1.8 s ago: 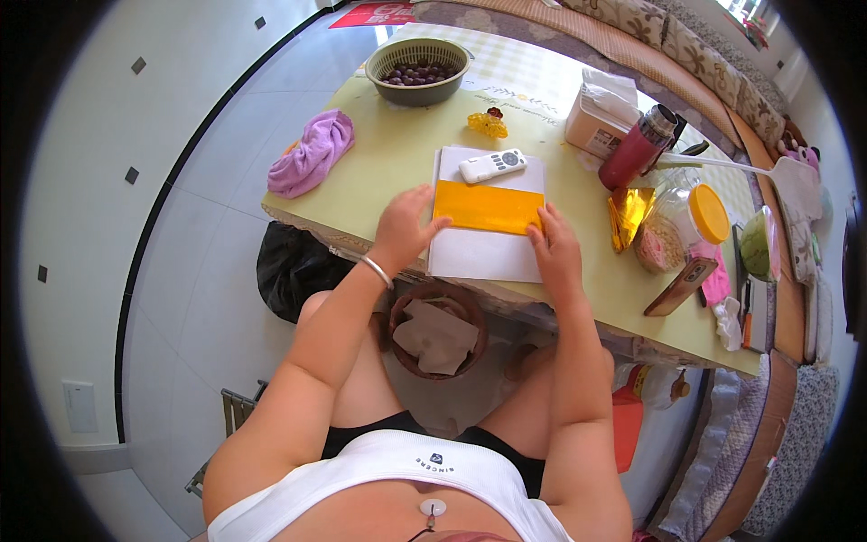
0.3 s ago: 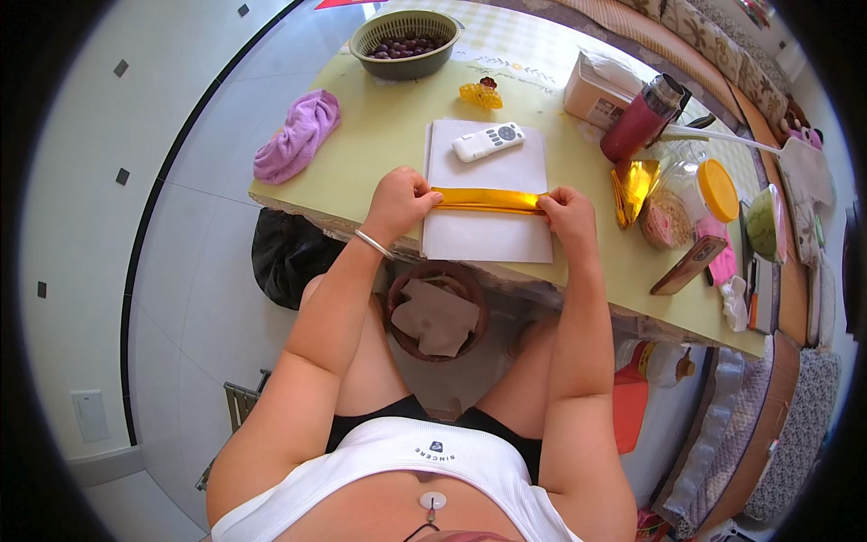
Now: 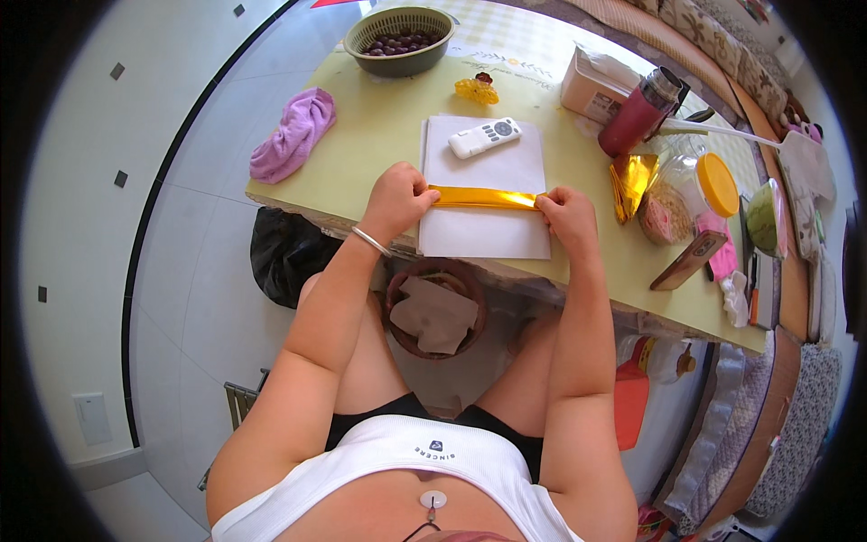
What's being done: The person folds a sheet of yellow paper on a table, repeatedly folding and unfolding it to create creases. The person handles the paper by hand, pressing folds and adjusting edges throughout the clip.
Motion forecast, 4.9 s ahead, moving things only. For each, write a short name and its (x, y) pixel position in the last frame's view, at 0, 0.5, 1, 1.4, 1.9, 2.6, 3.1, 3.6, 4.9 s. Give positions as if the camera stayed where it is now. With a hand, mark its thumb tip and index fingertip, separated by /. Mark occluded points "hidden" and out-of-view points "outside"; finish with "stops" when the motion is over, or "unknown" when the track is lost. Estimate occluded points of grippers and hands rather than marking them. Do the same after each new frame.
gold foil paper sheet with white back: (485, 198) (492, 200) (481, 198) (485, 197) (485, 197) (493, 191) (503, 109) (498, 190) (476, 210)
left hand: (434, 194)/(420, 194) (449, 199)/(483, 197) (436, 207)/(466, 195) (507, 253)/(483, 185) (468, 237)/(434, 184) (467, 200)/(459, 197) (482, 99)/(474, 94) (471, 169)/(484, 180) (434, 220)/(429, 215)
right hand: (539, 199)/(543, 206) (537, 200)/(549, 190) (471, 236)/(488, 188) (469, 236)/(483, 189) (513, 222)/(532, 184) (518, 198)/(517, 180) (539, 184)/(574, 156) (539, 232)/(526, 218) (520, 215)/(524, 213)

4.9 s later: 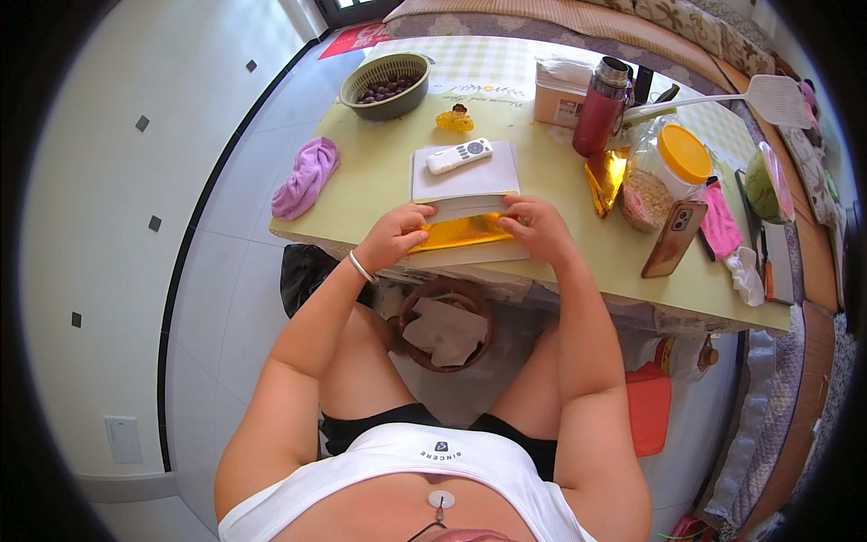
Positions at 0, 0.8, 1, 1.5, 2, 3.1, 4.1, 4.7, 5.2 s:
gold foil paper sheet with white back: (462, 225) (465, 211) (470, 214) (471, 215) (474, 215) (468, 213) (469, 214) (445, 216) (457, 219)
left hand: (426, 238)/(422, 234) (442, 213)/(435, 192) (471, 252)/(463, 211) (476, 259)/(457, 213) (477, 261)/(466, 214) (460, 259)/(446, 210) (458, 264)/(449, 215) (470, 257)/(464, 251) (467, 234)/(460, 237)
right hand: (502, 224)/(508, 223) (504, 200)/(512, 202) (504, 200)/(512, 202) (505, 200)/(513, 203) (509, 201)/(518, 205) (472, 249)/(499, 204) (487, 265)/(502, 226) (490, 255)/(494, 245) (485, 266)/(482, 232)

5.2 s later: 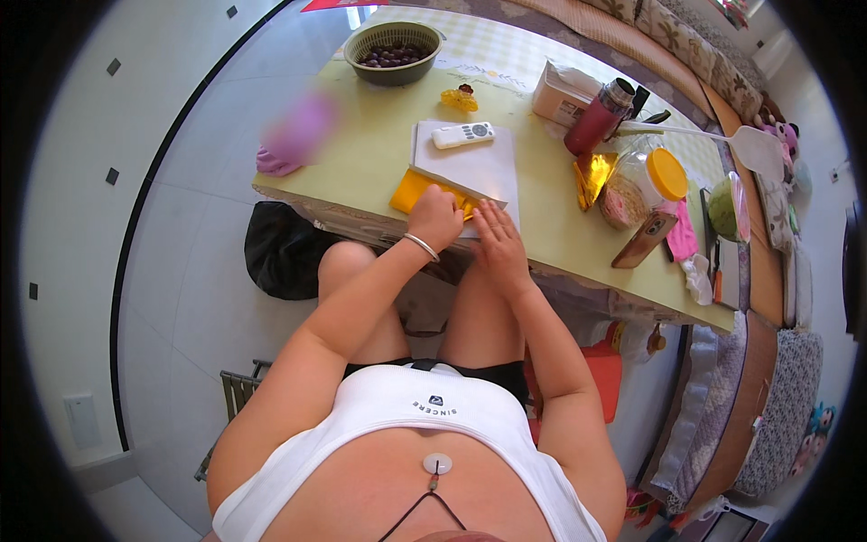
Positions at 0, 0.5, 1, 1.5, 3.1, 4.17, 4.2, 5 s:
left hand: (460, 209)/(452, 210) (457, 207)/(449, 209) (458, 204)/(447, 206) (410, 214)/(415, 206) (416, 229)/(421, 223) (427, 196)/(428, 175) stops
right hand: (475, 241)/(478, 210) (461, 257)/(468, 208) (463, 257)/(466, 203) (467, 262)/(443, 223) (467, 221)/(469, 214) (449, 215)/(460, 213) (449, 215)/(460, 211) (449, 216)/(450, 193)

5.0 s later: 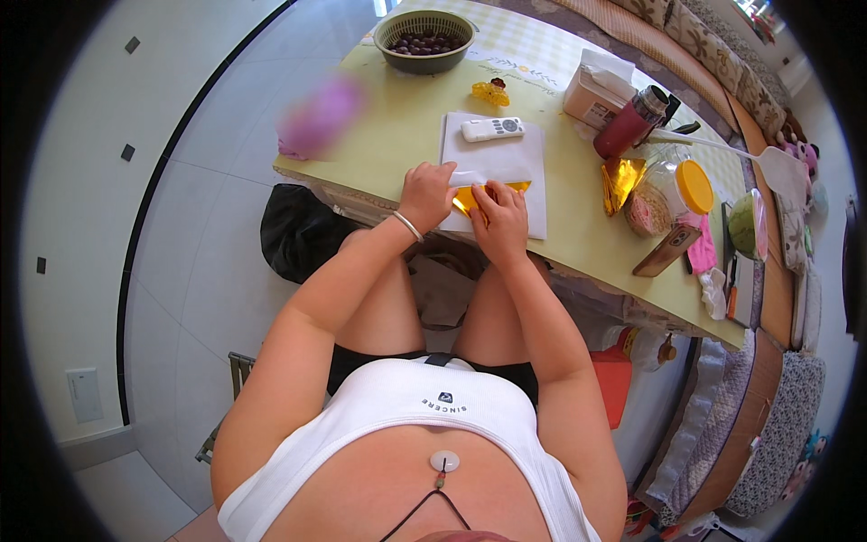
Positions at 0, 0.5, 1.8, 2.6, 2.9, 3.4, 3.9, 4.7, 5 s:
gold foil paper sheet with white back: (467, 195) (467, 196) (481, 199) stops
left hand: (454, 189)/(456, 166) (443, 222)/(455, 197) (468, 202)/(477, 178) (480, 212)/(495, 189) (477, 236)/(494, 191) (465, 192)/(465, 155) (471, 198)/(475, 191) (483, 252)/(475, 191) (474, 268)/(489, 206)
right hand: (473, 210)/(476, 188) (473, 210)/(475, 188) (501, 202)/(494, 191) (495, 221)/(504, 195) (495, 220)/(504, 195) (510, 208)/(502, 190) (496, 203)/(482, 180) (499, 212)/(501, 182) (498, 218)/(503, 182)

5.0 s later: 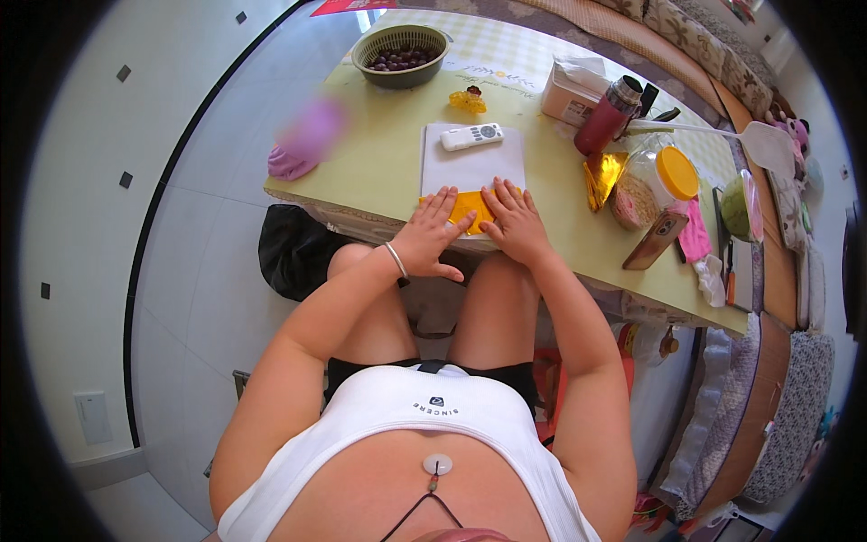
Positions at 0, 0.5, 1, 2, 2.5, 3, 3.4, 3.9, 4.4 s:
gold foil paper sheet with white back: (470, 210) (468, 214) (463, 232) (465, 198) (458, 206) (462, 211) (484, 212) (565, 160) (596, 175)
left hand: (462, 275)/(473, 212) (444, 241)/(450, 205) (423, 224)/(425, 215) (419, 199)/(421, 198) (414, 205)/(416, 198) (418, 216)/(419, 212) (437, 216)/(438, 213) (534, 180)/(529, 176) (592, 187)/(590, 187)
right hand: (483, 223)/(486, 188) (490, 234)/(494, 195) (505, 240)/(506, 231) (514, 217)/(512, 211) (505, 223)/(503, 213) (507, 222)/(505, 222) (524, 224)/(518, 225) (576, 226)/(574, 232) (568, 232)/(569, 238)

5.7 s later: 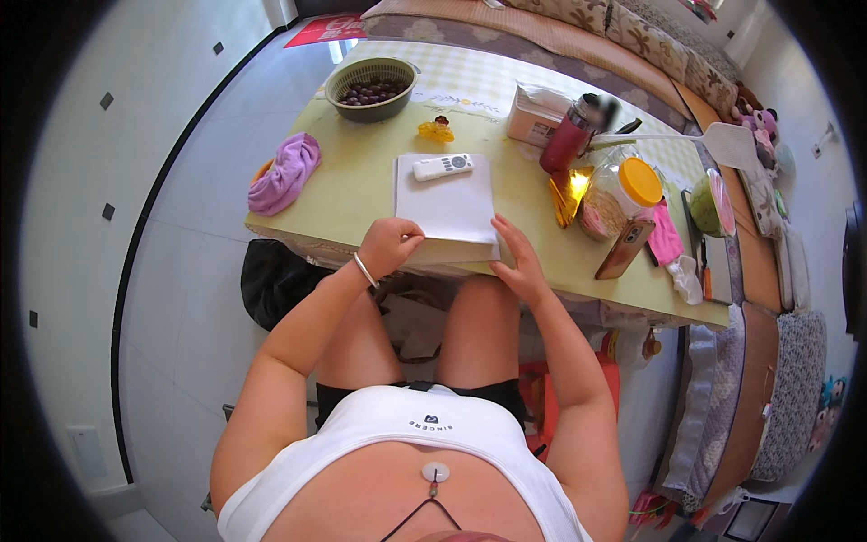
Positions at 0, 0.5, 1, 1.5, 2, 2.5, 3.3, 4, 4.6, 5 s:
left hand: (420, 240)/(419, 235) (405, 206)/(396, 189) (405, 208)/(395, 190) (418, 211)/(430, 198) (441, 253)/(448, 214) (422, 258)/(422, 210) (409, 200)/(404, 192) (408, 203)/(405, 208) (411, 222)/(399, 220) (409, 224)/(400, 222)
right hand: (492, 255)/(493, 229) (485, 212)/(492, 216) (484, 208)/(497, 218) (484, 210)/(496, 219) (469, 213)/(482, 188) (461, 245)/(475, 206) (489, 200)/(495, 191) (490, 204)/(491, 212) (491, 222)/(496, 230) (490, 223)/(498, 230)

